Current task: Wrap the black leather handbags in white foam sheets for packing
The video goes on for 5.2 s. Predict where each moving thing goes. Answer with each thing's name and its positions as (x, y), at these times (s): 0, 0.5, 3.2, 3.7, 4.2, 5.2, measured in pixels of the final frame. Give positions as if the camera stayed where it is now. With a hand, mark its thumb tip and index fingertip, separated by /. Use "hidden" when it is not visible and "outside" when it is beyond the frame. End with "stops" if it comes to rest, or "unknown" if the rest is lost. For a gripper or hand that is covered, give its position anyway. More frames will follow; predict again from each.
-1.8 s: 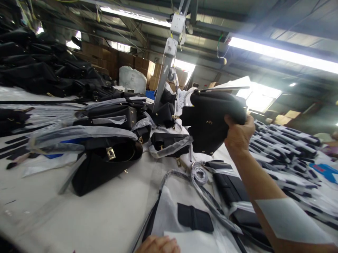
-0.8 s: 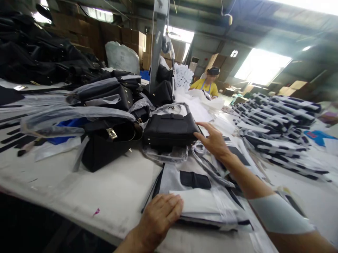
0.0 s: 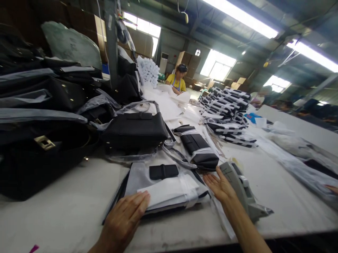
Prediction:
narrow black bag bundle with white band: (200, 150) (198, 147) outside outside outside outside
right hand: (214, 166)/(212, 170) (208, 156)/(204, 157) outside outside outside/(19, 143) (160, 215)/(151, 205)

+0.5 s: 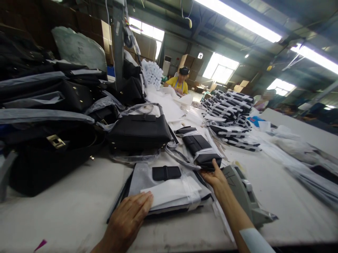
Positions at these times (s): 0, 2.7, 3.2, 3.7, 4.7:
narrow black bag bundle with white band: (201, 150) outside outside outside outside
right hand: (211, 159)/(207, 160) outside outside (19, 144)/(38, 140) (163, 216)/(155, 205)

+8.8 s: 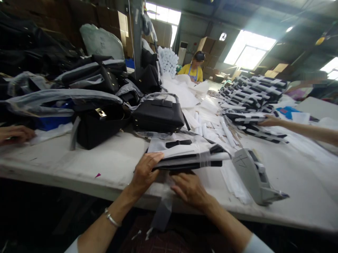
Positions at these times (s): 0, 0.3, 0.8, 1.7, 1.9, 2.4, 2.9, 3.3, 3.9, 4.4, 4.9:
flat black handbag covered in white foam: (185, 154) (180, 161) (182, 165) (186, 165) (186, 164) (186, 165) (184, 165) (187, 164) stops
long white foam strip: (166, 200) (166, 200) (166, 207) (172, 208) (172, 207) (173, 208) (172, 207) (172, 205) (177, 140) (174, 160) (173, 161)
left hand: (156, 165)/(165, 156) (166, 175)/(174, 169) (170, 181)/(177, 175) (179, 181)/(184, 177) (178, 181)/(183, 177) (178, 182)/(184, 178) (178, 182)/(184, 177) (177, 182)/(183, 177) (177, 181)/(183, 176) (177, 182)/(181, 178) (174, 182)/(179, 176)
right hand: (174, 184)/(170, 176) (194, 157)/(190, 156) (173, 146)/(176, 142) (171, 147)/(172, 144) (174, 136)/(174, 137) (176, 157)/(176, 150) (172, 144)/(174, 147) (167, 156)/(166, 153) (182, 134)/(183, 135) (174, 170)/(170, 171) (177, 171)/(173, 173)

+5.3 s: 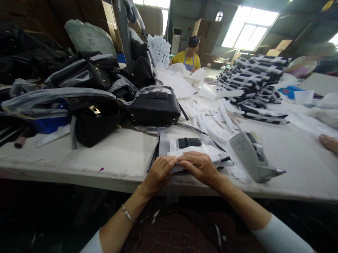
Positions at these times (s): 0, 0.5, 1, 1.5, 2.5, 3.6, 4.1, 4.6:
long white foam strip: (174, 150) (174, 154) (176, 157) (174, 156) (173, 183) (171, 154) stops
left hand: (175, 171)/(178, 159) (171, 168)/(177, 160) (172, 169)/(180, 162) (171, 166)/(179, 160) (172, 164)/(177, 162) (176, 165)/(172, 164) (171, 155)/(169, 162) (178, 166)/(180, 156)
right hand: (181, 161)/(176, 159) (172, 141)/(170, 142) (174, 143)/(169, 142) (185, 146)/(181, 144) (180, 192)/(167, 193) (178, 156)/(175, 161) (174, 150)/(177, 152) (174, 151)/(175, 152)

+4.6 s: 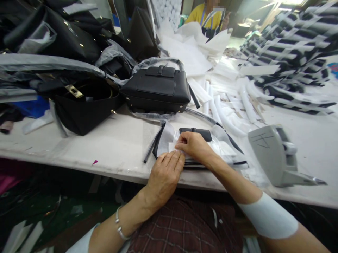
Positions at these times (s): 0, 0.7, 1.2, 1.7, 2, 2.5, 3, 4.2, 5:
left hand: (182, 166)/(185, 155) (180, 165)/(187, 155) (181, 165)/(188, 156) (182, 165)/(188, 155) (179, 165)/(188, 158) (178, 164)/(184, 156) (178, 164)/(183, 156) (165, 148)/(155, 150) (167, 138)/(160, 142)
right hand: (177, 145)/(179, 146) (318, 167)/(316, 173) (325, 165)/(327, 168) (304, 187)/(308, 190) (327, 191)/(326, 192) (181, 145)/(181, 144) (175, 132)/(173, 122) (178, 168)/(176, 146) (178, 168)/(176, 147)

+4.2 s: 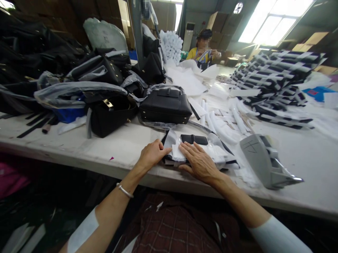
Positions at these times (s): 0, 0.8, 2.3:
left hand: (169, 149)/(161, 151) (171, 141)/(166, 145) (172, 141)/(169, 143)
right hand: (180, 166)/(179, 148) (180, 166)/(178, 148) (219, 163)/(204, 168)

